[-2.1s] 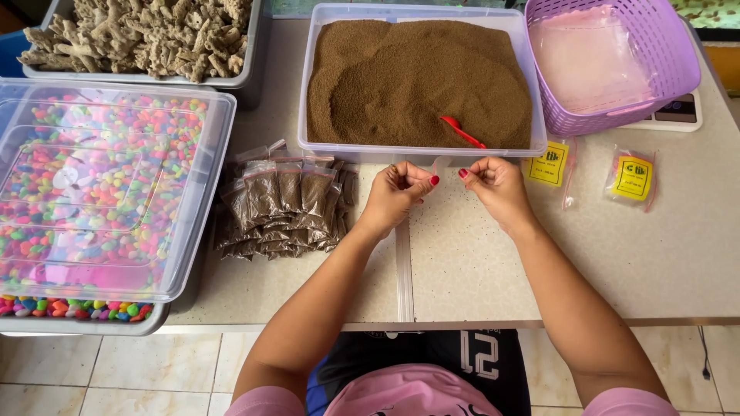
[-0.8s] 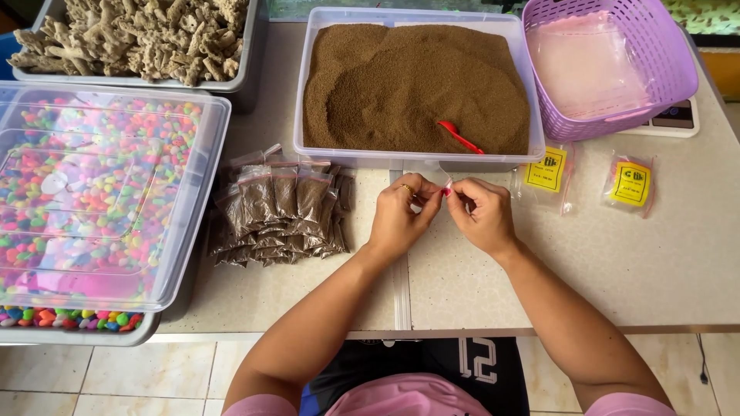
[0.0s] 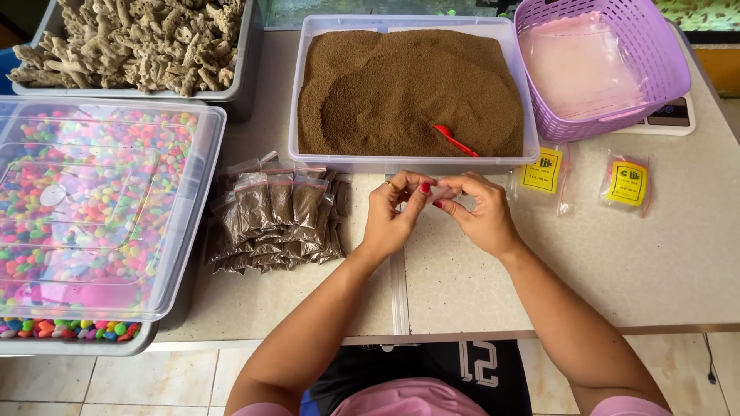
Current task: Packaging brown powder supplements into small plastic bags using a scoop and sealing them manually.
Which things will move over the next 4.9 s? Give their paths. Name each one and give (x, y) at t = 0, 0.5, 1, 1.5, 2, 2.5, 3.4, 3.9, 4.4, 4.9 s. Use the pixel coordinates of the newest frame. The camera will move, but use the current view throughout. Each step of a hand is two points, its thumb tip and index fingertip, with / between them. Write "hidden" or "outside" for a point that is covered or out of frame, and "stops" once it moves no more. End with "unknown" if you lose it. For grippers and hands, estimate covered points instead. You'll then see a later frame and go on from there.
left hand: (429, 185)/(436, 182) (446, 198)/(442, 196) (435, 188)/(428, 176) (440, 190)/(435, 189) (437, 195)/(433, 194) (435, 191)/(431, 197) (435, 188)/(427, 194) (439, 186)/(437, 180) (437, 189)/(434, 191) (440, 195)/(436, 191)
right hand: (432, 203)/(437, 186) (442, 186)/(444, 176) (440, 193)/(448, 194) (434, 190)/(439, 197) (438, 189)/(438, 190) (441, 182)/(437, 183) (426, 198)/(430, 189) (436, 191)/(438, 190) (430, 199)/(434, 196) (439, 188)/(443, 192)

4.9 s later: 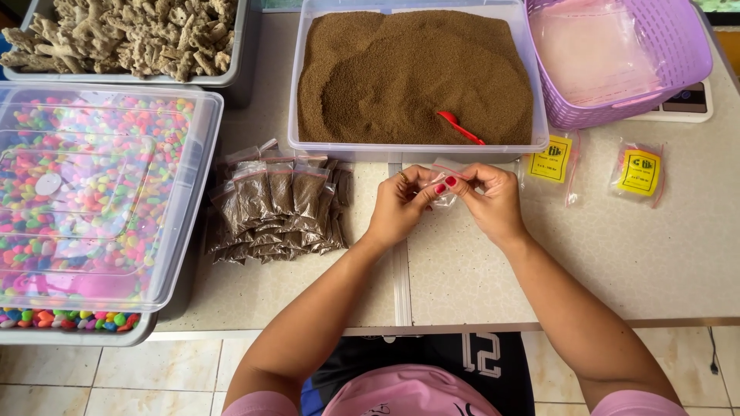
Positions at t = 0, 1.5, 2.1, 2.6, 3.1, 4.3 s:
small clear zip bag: (445, 184) (439, 195) (441, 178) (444, 182) (440, 197) (436, 197)
right hand: (444, 177)/(448, 182) (438, 179)/(436, 181) (442, 182)/(438, 172) (446, 175)/(446, 177) (422, 197)/(421, 193) (437, 187)/(437, 178)

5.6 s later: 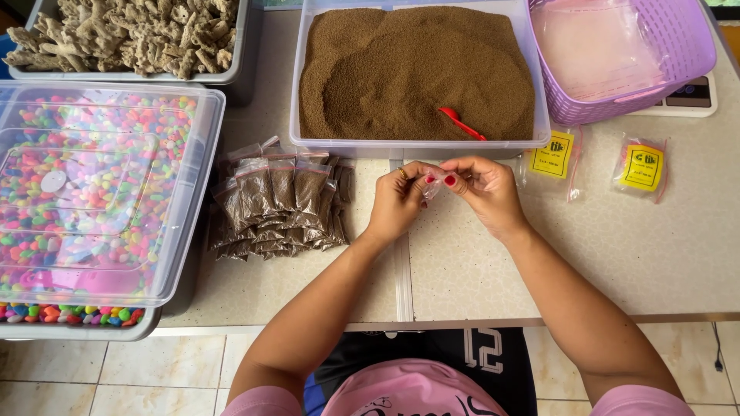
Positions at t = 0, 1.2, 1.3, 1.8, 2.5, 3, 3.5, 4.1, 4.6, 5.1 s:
left hand: (437, 175)/(442, 178) (453, 187)/(445, 188) (451, 186)/(439, 192) (446, 178)/(445, 173) (436, 172)/(432, 174) (435, 169)/(434, 169) (441, 175)/(439, 175) (446, 183)/(431, 189) (444, 175)/(443, 165) (457, 193)/(444, 157)
right hand: (442, 174)/(443, 169) (447, 169)/(446, 166) (447, 172)/(448, 170) (443, 178)/(452, 176) (421, 188)/(423, 190) (427, 191)/(429, 172) (440, 180)/(449, 183) (449, 170)/(449, 172) (445, 175)/(453, 175) (438, 185)/(456, 184)

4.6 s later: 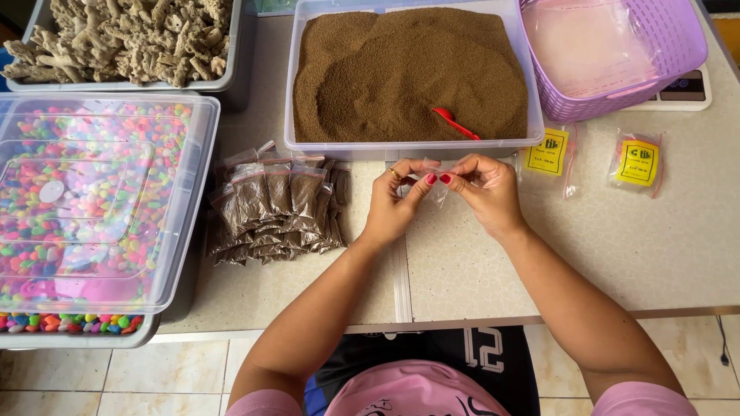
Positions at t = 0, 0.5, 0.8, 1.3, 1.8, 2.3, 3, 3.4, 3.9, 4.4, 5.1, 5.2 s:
small clear zip bag: (437, 186) (434, 179) (436, 179) (431, 179) (439, 179) (442, 181) (439, 185) (436, 184) (438, 183) (439, 171) stops
left hand: (438, 174)/(437, 165) (451, 193)/(438, 157) (450, 190)/(443, 164) (432, 189)/(429, 168) (438, 177)/(435, 169) (430, 173)/(425, 174) (432, 176)/(425, 178) (442, 182)/(436, 163) (437, 177)/(437, 173) (425, 171)/(421, 164) (415, 162)/(413, 164) (416, 163)/(417, 161)
right hand: (440, 174)/(448, 175) (433, 185)/(451, 183) (435, 183)/(454, 184) (440, 179)/(439, 175) (444, 178)/(452, 177) (459, 168)/(457, 170) (448, 183)/(447, 171) (444, 180)/(446, 176) (446, 176)/(445, 171) (457, 159)/(456, 161) stops

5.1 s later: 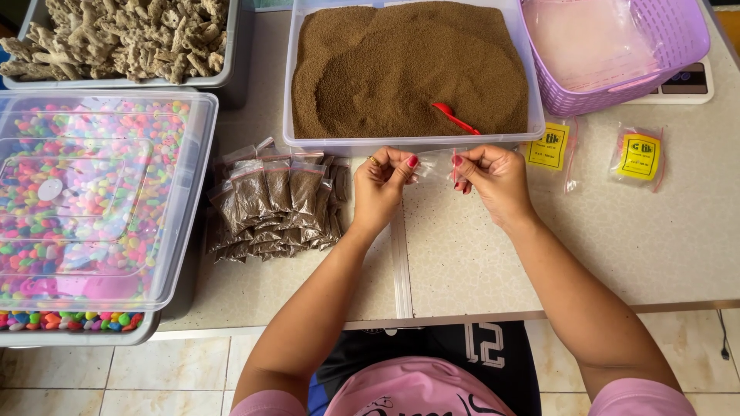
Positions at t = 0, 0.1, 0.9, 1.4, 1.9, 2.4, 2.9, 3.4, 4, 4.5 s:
small clear zip bag: (435, 166) (435, 167) (440, 179) (436, 179) (435, 176) (437, 171) (364, 142) (348, 139) (385, 157) (368, 145)
red plastic scoop: (456, 118) (456, 118) (456, 118) (456, 118) (456, 118) (456, 118) (447, 120) (442, 118) (441, 73) (378, 72)
left hand: (415, 158)/(414, 159) (417, 158)/(417, 156) (450, 200)/(444, 160) (449, 195)/(445, 163) (446, 191)/(441, 164) (439, 181)/(431, 158) (383, 148)/(357, 130) (372, 144)/(341, 127) (408, 167)/(388, 144) (390, 151)/(365, 132)
right hand: (453, 157)/(453, 158) (453, 157)/(453, 157) (447, 174)/(450, 169) (450, 171)/(451, 166) (446, 178)/(450, 158) (455, 165)/(458, 153) (465, 132)/(474, 125) (459, 125)/(468, 135) (455, 70)/(459, 70) (393, 71)/(384, 71)

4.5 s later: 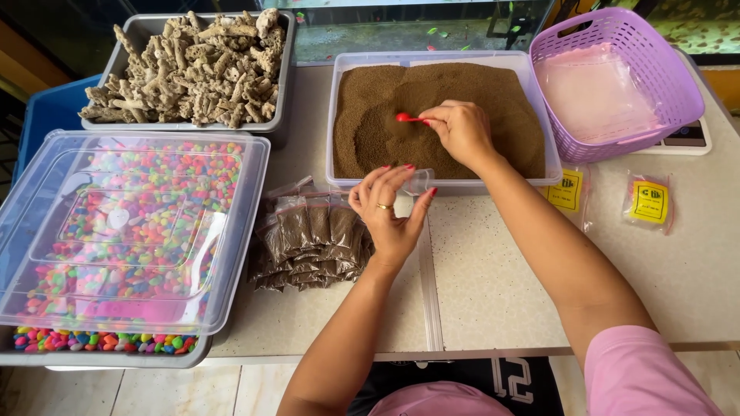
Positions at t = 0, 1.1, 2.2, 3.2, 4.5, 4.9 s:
small clear zip bag: (416, 183) (421, 139) (422, 144) stops
red plastic scoop: (416, 119) (468, 147) (471, 127) (462, 134) (457, 135) (454, 137)
left hand: (436, 188)/(415, 171) (432, 152)/(421, 126) (437, 156)/(425, 130) stops
right hand: (430, 118)/(422, 118) (482, 137)/(475, 137) (505, 114)/(496, 112) (491, 120)/(485, 117) (481, 121)/(475, 121) (472, 125)/(466, 129)

